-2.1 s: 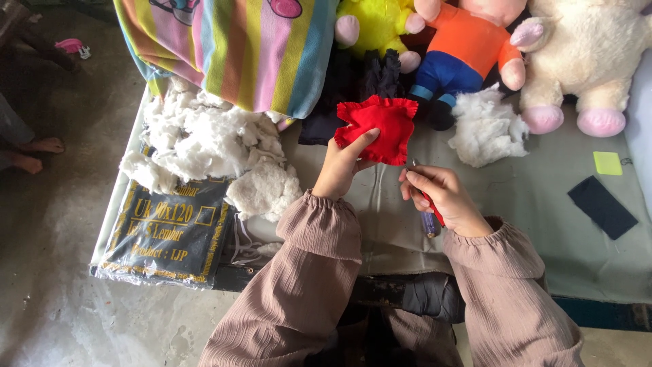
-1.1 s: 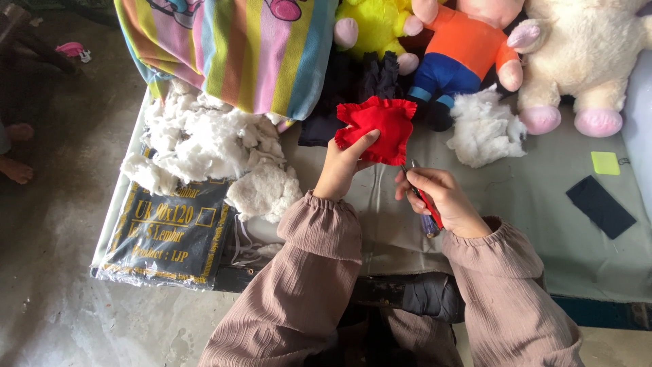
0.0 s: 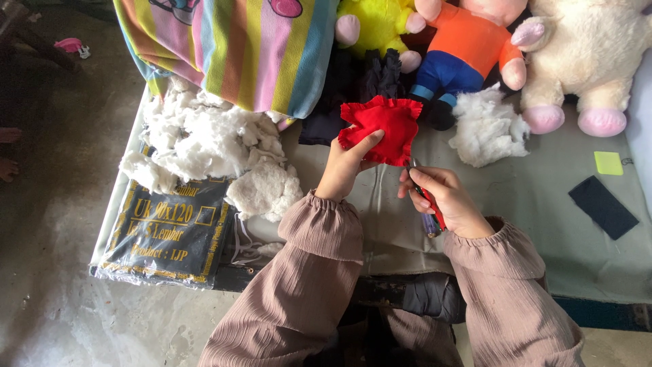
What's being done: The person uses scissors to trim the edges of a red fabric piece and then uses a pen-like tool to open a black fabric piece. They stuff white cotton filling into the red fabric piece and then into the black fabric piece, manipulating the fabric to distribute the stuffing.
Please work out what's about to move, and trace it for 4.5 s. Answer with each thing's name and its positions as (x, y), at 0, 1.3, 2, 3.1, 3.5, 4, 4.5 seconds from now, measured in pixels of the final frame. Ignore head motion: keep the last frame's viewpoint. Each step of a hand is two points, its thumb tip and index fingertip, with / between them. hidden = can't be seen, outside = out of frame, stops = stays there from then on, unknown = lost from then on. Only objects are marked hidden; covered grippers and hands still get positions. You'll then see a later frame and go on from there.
red stuffed fabric pouch: (381, 131) (382, 132) (383, 132) (383, 130) (388, 140) (384, 149) (405, 154)
red and green thread snips: (427, 197) (427, 198) (427, 197) (426, 197) (435, 193) (441, 194) (442, 178)
left hand: (383, 134)/(375, 131) (382, 134)/(375, 129) (384, 133)/(376, 130) (381, 135)/(373, 129) (388, 138)/(378, 135) (388, 161)/(381, 145) (395, 159)/(390, 140)
right hand: (415, 170)/(403, 179) (412, 171)/(403, 179) (413, 170)/(402, 179) (419, 168)/(405, 176) (435, 157)/(420, 155) (439, 152)/(431, 147) (419, 159)/(428, 152)

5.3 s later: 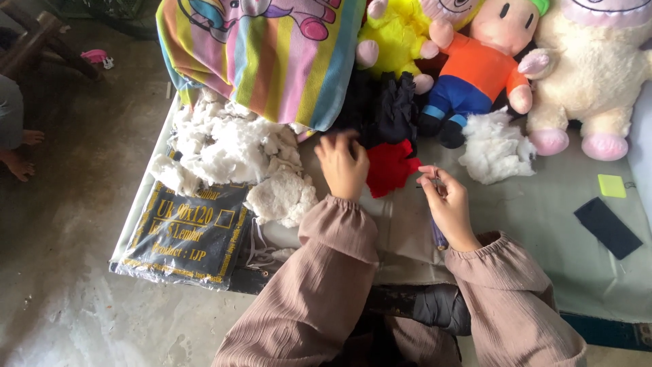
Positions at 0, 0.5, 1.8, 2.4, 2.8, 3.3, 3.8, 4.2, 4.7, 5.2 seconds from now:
red stuffed fabric pouch: (391, 167) (391, 167) (391, 167) (391, 167) (400, 165) (394, 149) (396, 128) (399, 125) (440, 140) (450, 138)
red and green thread snips: (438, 189) (432, 189) (446, 214) (441, 217) (447, 215) (445, 215) (438, 187) hidden hidden hidden
black stuffed fabric pouch: (352, 122) (360, 124) (424, 160) (419, 159) (453, 145) (441, 147) (405, 152) (408, 153) (433, 168) (446, 164)
black stuffed fabric pouch: (396, 120) (396, 120) (396, 120) (396, 120) (396, 120) (396, 120) (396, 120) (396, 120) (396, 120) (400, 137)
left hand: (357, 147)/(355, 137) (360, 135)/(343, 124) (413, 190)/(409, 162) (408, 185)/(406, 171) (391, 167)/(390, 141) (399, 160)/(381, 147) (411, 157)/(393, 144) (411, 161)/(392, 137) (376, 144)/(364, 131) (380, 148)/(373, 144)
right hand: (423, 182)/(418, 171) (416, 184)/(412, 178) (432, 170)/(437, 188) (414, 181)/(430, 197) (441, 164)/(450, 177) (444, 166)/(441, 172) (417, 180)/(417, 193) (430, 173)/(437, 155) (430, 170)/(441, 155) (446, 168)/(452, 161)

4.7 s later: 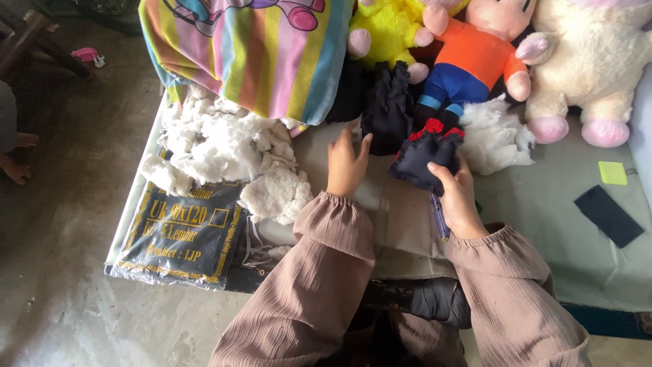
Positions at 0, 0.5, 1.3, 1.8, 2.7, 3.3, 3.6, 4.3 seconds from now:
red stuffed fabric pouch: (434, 131) (443, 128) (425, 141) (418, 140) (410, 135) (405, 136) (406, 139) (396, 143)
black stuffed fabric pouch: (427, 160) (439, 155) (449, 151) (444, 151) (425, 156) (420, 158) (418, 162) (413, 160)
black stuffed fabric pouch: (386, 128) (388, 128) (402, 151) (396, 151) (393, 150) (388, 154) (389, 151) hidden
left hand: (370, 135)/(357, 122) (375, 139)/(368, 136) (402, 166)/(394, 149) (408, 171)/(399, 153) (403, 174)/(397, 167) (405, 180)/(396, 172) (403, 171)/(394, 166) (344, 138)/(322, 118)
right hand: (426, 161)/(437, 144) (443, 158)/(449, 150) (458, 152)/(448, 143) (454, 159)/(448, 146) (436, 162)/(439, 142) (430, 162)/(435, 141) (430, 166)/(435, 145) (422, 164)/(421, 148)

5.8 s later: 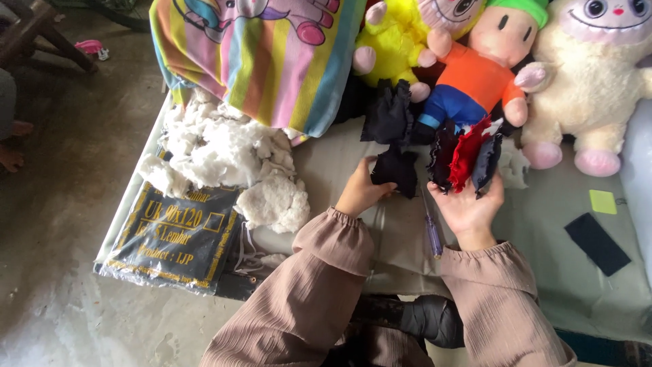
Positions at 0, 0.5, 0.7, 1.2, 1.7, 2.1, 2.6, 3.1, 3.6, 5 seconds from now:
red stuffed fabric pouch: (466, 155) (461, 156) (459, 156) (406, 151) stops
black stuffed fabric pouch: (487, 160) (483, 159) (481, 158) (396, 181) hidden hidden hidden hidden hidden hidden
black stuffed fabric pouch: (395, 170) (400, 171) (407, 162) (347, 142) (398, 179) (420, 188) (422, 191) (418, 197) (414, 192) (408, 191)
left hand: (397, 186)/(375, 160) (374, 183)/(397, 152) (390, 175)/(393, 156) (324, 134)/(326, 134) (390, 150)/(391, 166) (416, 178)/(416, 161) (426, 201)/(421, 184) (432, 207)/(433, 177) (422, 198)/(417, 183) (416, 178)/(408, 176)
right hand: (498, 164)/(471, 156) (493, 162)/(465, 154) (491, 158)/(465, 154) (398, 185)/(410, 167) (416, 197)/(420, 185) (424, 186)/(436, 169) (431, 184)/(432, 172) (431, 184)/(428, 188) (437, 180)/(420, 170) (457, 174)/(458, 184)

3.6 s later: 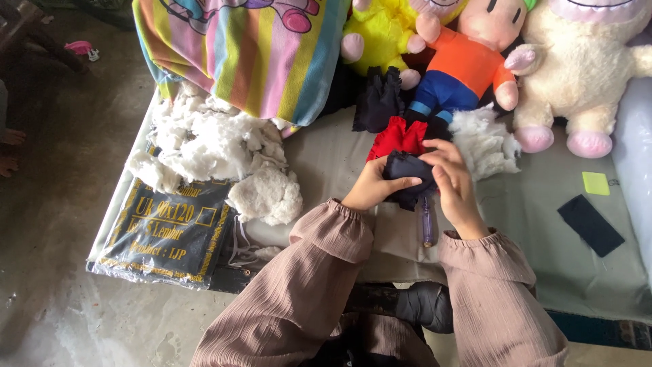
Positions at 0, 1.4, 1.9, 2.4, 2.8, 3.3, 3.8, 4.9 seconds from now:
purple pen-like screwdriver: (427, 218) (427, 218) (457, 183) (490, 145) (502, 151) (452, 164) (450, 161) (469, 167)
black stuffed fabric pouch: (411, 178) (404, 178) (411, 181) (412, 183) (411, 184) (410, 190) (409, 198) (413, 192)
left hand: (419, 185)/(414, 170) (412, 164)/(405, 163) (424, 185)/(420, 161) (417, 186)/(418, 168) (418, 188)/(419, 170) (418, 191)/(420, 174) (421, 199)/(425, 170) (423, 206)/(420, 182)
right hand: (433, 165)/(416, 156) (454, 159)/(455, 170) (441, 200)/(445, 176) (495, 160)/(518, 126) (516, 151)/(532, 138) (449, 159)/(450, 149) (455, 154)/(451, 140) (483, 160)/(476, 146)

